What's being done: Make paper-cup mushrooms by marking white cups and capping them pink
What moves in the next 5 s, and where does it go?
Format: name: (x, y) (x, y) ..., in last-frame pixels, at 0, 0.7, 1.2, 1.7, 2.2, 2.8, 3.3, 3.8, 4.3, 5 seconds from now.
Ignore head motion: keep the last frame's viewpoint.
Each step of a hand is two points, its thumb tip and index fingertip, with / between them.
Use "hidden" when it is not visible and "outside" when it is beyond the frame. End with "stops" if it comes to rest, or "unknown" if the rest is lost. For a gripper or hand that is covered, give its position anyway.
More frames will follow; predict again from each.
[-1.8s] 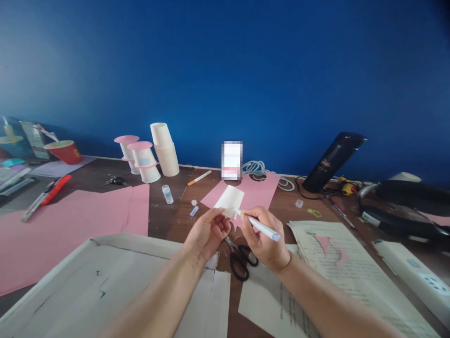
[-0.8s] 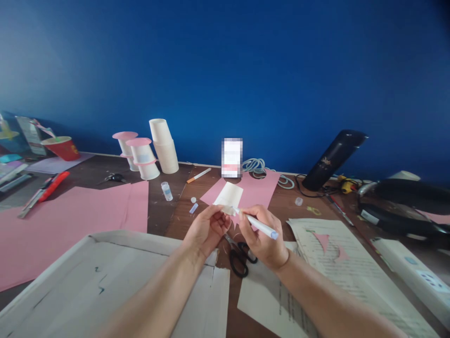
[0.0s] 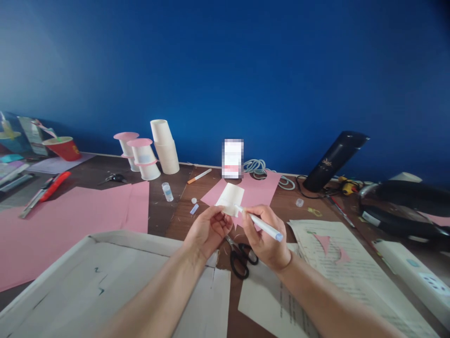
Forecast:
white paper cup: (230, 198) (230, 198) (229, 198) (228, 198) (227, 198) (226, 192) (241, 201) (230, 197) stops
white marker with pale blue end: (262, 224) (259, 225) (259, 227) (257, 228) (254, 230) (271, 205) (265, 204) (270, 214) (255, 225) (254, 226)
left hand: (223, 208)/(220, 209) (223, 207)/(221, 209) (222, 207)/(220, 209) (222, 207)/(219, 209) (221, 207)/(219, 208) (223, 206)/(220, 203) (239, 215)/(237, 212) (229, 210)/(226, 211) (230, 209)/(230, 207) (235, 210)/(237, 208)
right hand: (246, 217)/(245, 213) (244, 218)/(243, 214) (242, 219)/(242, 217) (240, 221)/(240, 218) (239, 223)/(238, 222) (260, 194)/(257, 191) (254, 198)/(252, 189) (259, 209)/(257, 192) (243, 219)/(238, 208) (241, 220)/(237, 213)

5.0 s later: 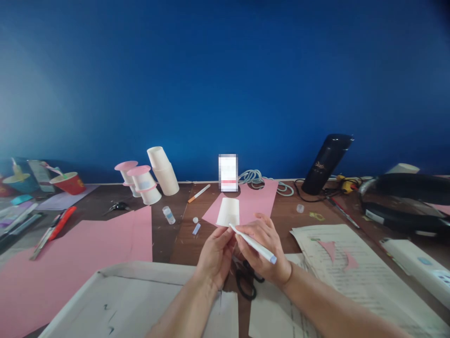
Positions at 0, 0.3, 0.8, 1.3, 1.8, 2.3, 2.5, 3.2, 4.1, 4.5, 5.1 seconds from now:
white marker with pale blue end: (253, 243) (252, 243) (253, 240) (255, 239) (257, 237) (257, 236) (256, 236) (256, 237) (258, 236) stops
left hand: (235, 228)/(236, 226) (236, 228)/(237, 227) (237, 228)/(239, 227) (236, 228)/(238, 228) (235, 227)/(237, 229) (235, 227)/(236, 229) (235, 227)/(236, 229) (233, 227)/(233, 228) (231, 227)/(229, 228) stops

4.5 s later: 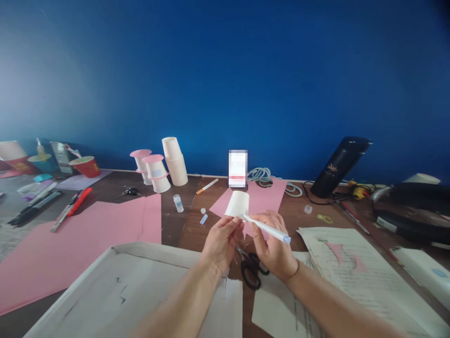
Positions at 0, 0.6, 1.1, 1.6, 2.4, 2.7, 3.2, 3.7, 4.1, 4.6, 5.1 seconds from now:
left hand: (240, 218)/(239, 218) (237, 218)/(236, 219) (236, 218)/(235, 219) (236, 217)/(235, 219) (237, 217)/(235, 219) (240, 218)/(238, 219) (242, 219)/(241, 218) (245, 219)/(244, 218) (246, 220)/(246, 218) (246, 220)/(247, 218) (249, 222)/(249, 221)

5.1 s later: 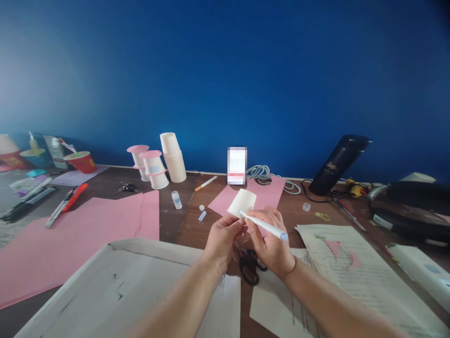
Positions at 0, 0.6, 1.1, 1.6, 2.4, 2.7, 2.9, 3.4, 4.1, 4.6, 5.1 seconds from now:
white marker with pale blue end: (264, 224) (263, 227) (264, 226) (267, 226) (267, 225) (273, 223) (270, 224) stops
left hand: (247, 219)/(248, 217) (248, 220)/(248, 219) (247, 218)/(247, 217) (244, 216)/(243, 216) (243, 215)/(241, 215) (239, 214)/(237, 215) stops

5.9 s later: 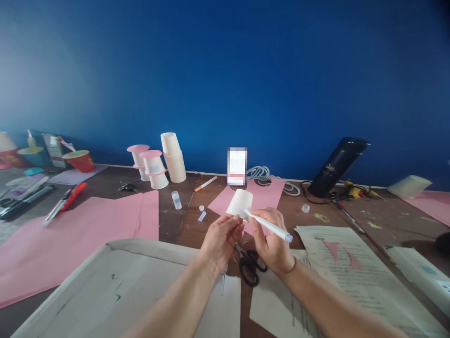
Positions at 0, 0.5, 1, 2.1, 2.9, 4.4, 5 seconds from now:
left hand: (240, 216)/(238, 218) (243, 217)/(242, 216) (248, 219)/(248, 217) stops

